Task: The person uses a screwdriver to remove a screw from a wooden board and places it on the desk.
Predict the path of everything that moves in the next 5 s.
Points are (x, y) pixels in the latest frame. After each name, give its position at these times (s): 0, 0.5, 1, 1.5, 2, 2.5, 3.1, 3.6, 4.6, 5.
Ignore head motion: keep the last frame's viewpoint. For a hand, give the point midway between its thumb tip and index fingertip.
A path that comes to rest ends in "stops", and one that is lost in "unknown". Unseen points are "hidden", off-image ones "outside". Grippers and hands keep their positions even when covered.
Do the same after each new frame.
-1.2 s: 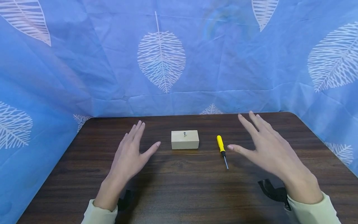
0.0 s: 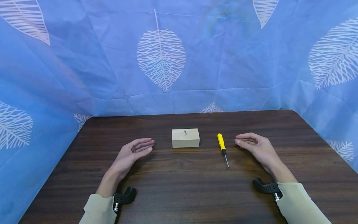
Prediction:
yellow-handled screwdriver: (223, 149) (223, 149) (223, 148) (222, 145) (213, 121) (194, 111) (189, 113) (189, 116) stops
left hand: (156, 144) (173, 139) (180, 135) stops
right hand: (239, 139) (231, 143) (226, 144) (225, 142) (216, 117) (199, 108) (193, 112) (189, 114) (185, 116) (186, 115)

